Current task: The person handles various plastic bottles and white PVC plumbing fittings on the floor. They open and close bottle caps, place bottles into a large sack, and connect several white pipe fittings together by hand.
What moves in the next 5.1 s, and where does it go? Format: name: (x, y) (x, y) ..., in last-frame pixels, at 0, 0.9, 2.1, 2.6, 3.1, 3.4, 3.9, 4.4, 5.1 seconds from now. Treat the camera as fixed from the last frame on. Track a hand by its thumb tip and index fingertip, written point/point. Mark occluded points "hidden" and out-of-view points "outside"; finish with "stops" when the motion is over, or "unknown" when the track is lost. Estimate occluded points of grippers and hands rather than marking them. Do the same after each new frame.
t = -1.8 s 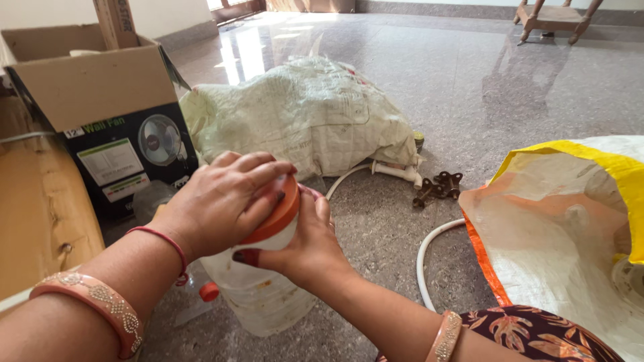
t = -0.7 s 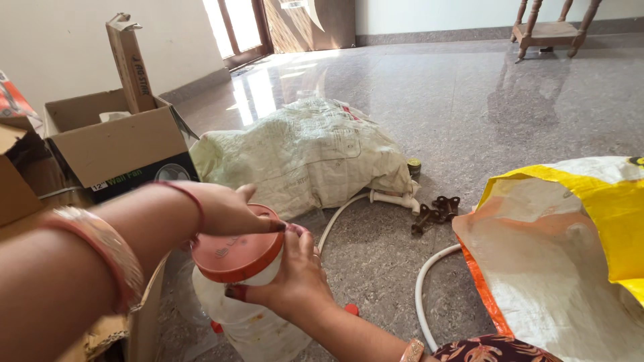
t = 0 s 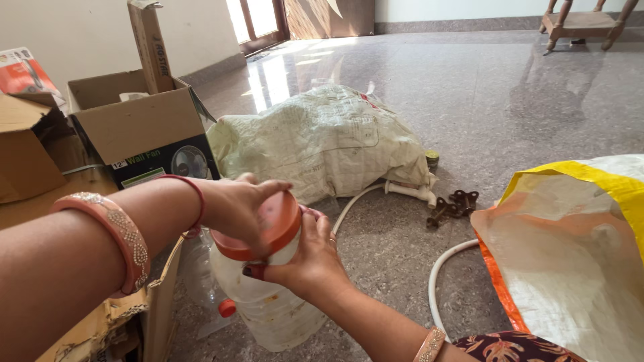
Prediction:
translucent plastic jar: (270, 294) (265, 295) (263, 286) (264, 292) (267, 298) (270, 307) (277, 313) (239, 259) (275, 153)
wide orange-red jar lid: (259, 225) (255, 231) (228, 193) (253, 224) (263, 206) (262, 205) (261, 204) (187, 202) (108, 127)
left hand: (262, 264)/(282, 184) (292, 232)/(263, 182) (265, 153)/(230, 182) (302, 211)/(252, 191) (301, 208)/(247, 181) (301, 209)/(248, 180) (302, 210)/(245, 181) (238, 186)/(191, 160) (128, 45)/(167, 103)
right hand: (246, 278)/(300, 204) (245, 283)/(299, 206) (237, 279)/(298, 206) (241, 277)/(293, 209) (245, 278)/(298, 204) (249, 279)/(298, 202) (253, 283)/(295, 206) (300, 216)/(334, 199) (396, 142)/(360, 138)

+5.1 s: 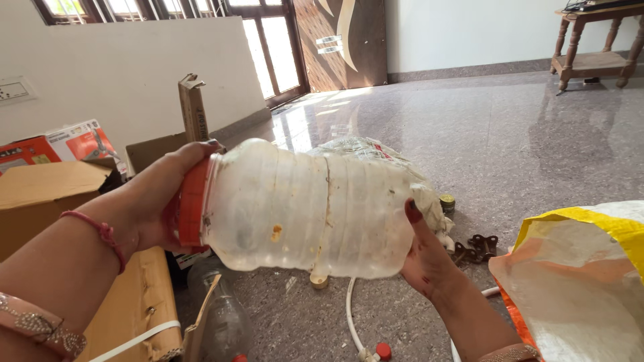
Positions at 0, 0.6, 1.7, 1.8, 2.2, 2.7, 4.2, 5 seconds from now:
translucent plastic jar: (310, 213) (306, 216) (360, 237) (365, 237) (328, 204) (355, 204) (521, 275) (600, 287)
wide orange-red jar lid: (193, 201) (190, 204) (334, 181) (342, 185) (264, 181) (317, 141) (439, 300) (543, 307)
yellow and white printed sack: (576, 282) (576, 282) (576, 282) (576, 282) (576, 282) (576, 282) (576, 282) outside
left hand: (211, 145)/(231, 180) (213, 140)/(228, 162) (349, 222)/(360, 147) (352, 231)/(369, 140) (302, 134)/(261, 116) (343, 173)/(337, 107) (439, 249)/(437, 262) (536, 256)/(553, 278)
right hand: (409, 203)/(381, 194) (406, 201)/(369, 204) (408, 218)/(394, 220) (408, 210)/(387, 215) (409, 205)/(388, 217) (430, 208)/(410, 216) (606, 248)/outside outside

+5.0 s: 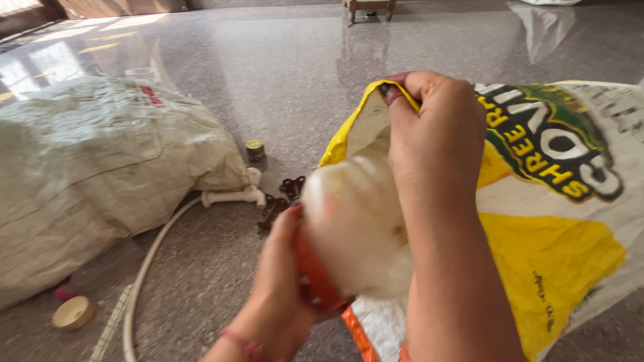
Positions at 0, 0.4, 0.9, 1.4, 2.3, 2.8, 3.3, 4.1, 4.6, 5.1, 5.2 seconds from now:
translucent plastic jar: (360, 226) (414, 186) hidden hidden (417, 238) (405, 250) (410, 268) (404, 250) hidden hidden hidden
wide orange-red jar lid: (314, 269) (389, 221) (442, 145) (434, 151) (408, 272) (370, 257) (393, 293) (378, 260) (388, 244) (398, 229) (400, 227)
yellow and white printed sack: hidden (513, 162) (388, 174) (414, 147) (493, 170) (494, 176) (498, 185) (497, 190) (494, 187) (495, 200) (496, 203)
left hand: (296, 211)/(323, 226) (381, 167)/(379, 180) (473, 160)/(407, 117) (473, 187)/(445, 126) (430, 296)/(393, 221) (373, 229)/(347, 210) (390, 243)/(348, 238) (398, 247)/(359, 214) (424, 234)/(391, 212) (430, 242)/(390, 218) (418, 250)/(379, 219)
right hand: (388, 84)/(395, 82) (433, 61)/(433, 65) (436, 73)/(439, 75) (454, 82)/(452, 91) (419, 114)/(404, 102) (420, 113)/(406, 97) (413, 114)/(398, 102) (407, 109)/(394, 97) (388, 101)/(374, 94) (378, 127)/(365, 102) (384, 131)/(369, 98)

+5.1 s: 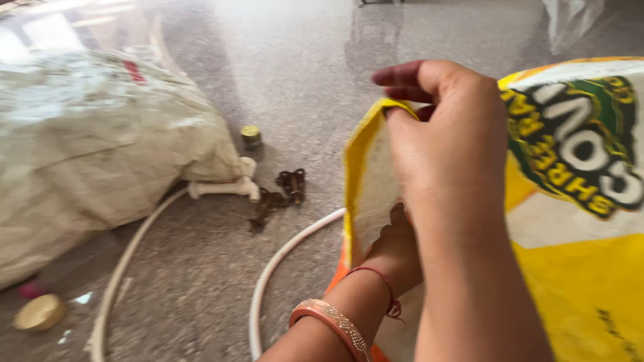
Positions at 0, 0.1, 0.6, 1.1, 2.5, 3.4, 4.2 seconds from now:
yellow and white printed sack: (543, 211) (544, 214) (285, 353) stops
left hand: (447, 251)/(401, 218) (433, 260)/(388, 219) (170, 282)/(165, 246) outside outside unknown
right hand: (398, 110)/(383, 77) (405, 115)/(388, 71) (62, 141)/(31, 56) outside outside unknown

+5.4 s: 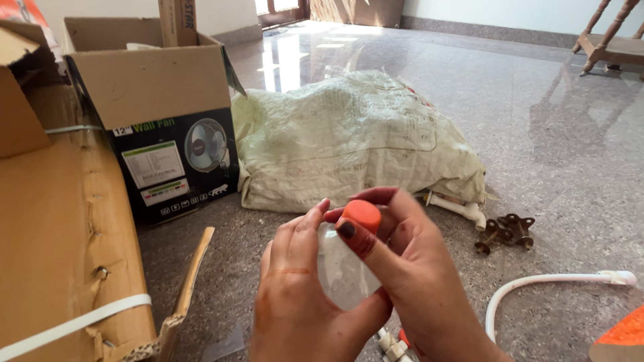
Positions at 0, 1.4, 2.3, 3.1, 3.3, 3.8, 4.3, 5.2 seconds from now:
clear plastic soda bottle: (344, 263) (349, 269) (348, 262) (370, 198) (266, 207) (134, 133) (135, 149) (118, 149)
small red bottle cap: (360, 217) (357, 213) (365, 205) (576, 173) (461, 210) (368, 248) (351, 259) (376, 255)
left hand: (383, 291)/(315, 205) (391, 312)/(319, 205) (396, 299)/(317, 210) (256, 223)/(261, 215) (267, 219)/(255, 200) (229, 194)/(178, 157) (148, 196)/(177, 171) (219, 227)/(187, 170)
right hand: (348, 227)/(346, 209) (366, 217)/(344, 183) (365, 205)/(343, 199) (614, 163)/(581, 164) (479, 208)/(462, 199) (382, 236)/(353, 256) (361, 238)/(347, 258) (394, 225)/(377, 279)

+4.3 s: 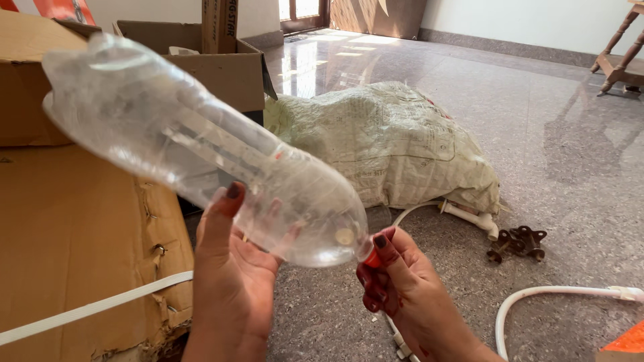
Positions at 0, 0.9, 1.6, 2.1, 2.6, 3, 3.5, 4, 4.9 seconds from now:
clear plastic soda bottle: (206, 153) (195, 151) (210, 188) (205, 187) (213, 198) (211, 191) (209, 180) (205, 179) (213, 160)
small red bottle cap: (373, 256) (396, 253) (379, 250) (372, 244) (369, 237) (371, 234) (370, 247) stops
left hand: (236, 191)/(236, 172) (291, 218)/(247, 172) (250, 206)/(245, 186) (242, 204)/(241, 192) (230, 202)/(236, 187) (238, 207)/(236, 187) (246, 203)/(239, 185) (244, 207)/(235, 186) (274, 210)/(246, 185)
right hand: (387, 237)/(373, 254) (414, 228)/(398, 274) (400, 228)/(380, 273) (385, 229)/(383, 272) (380, 227)/(363, 228) (372, 238)/(361, 235) (381, 224)/(360, 266) (369, 236)/(363, 259) (383, 226)/(369, 258)

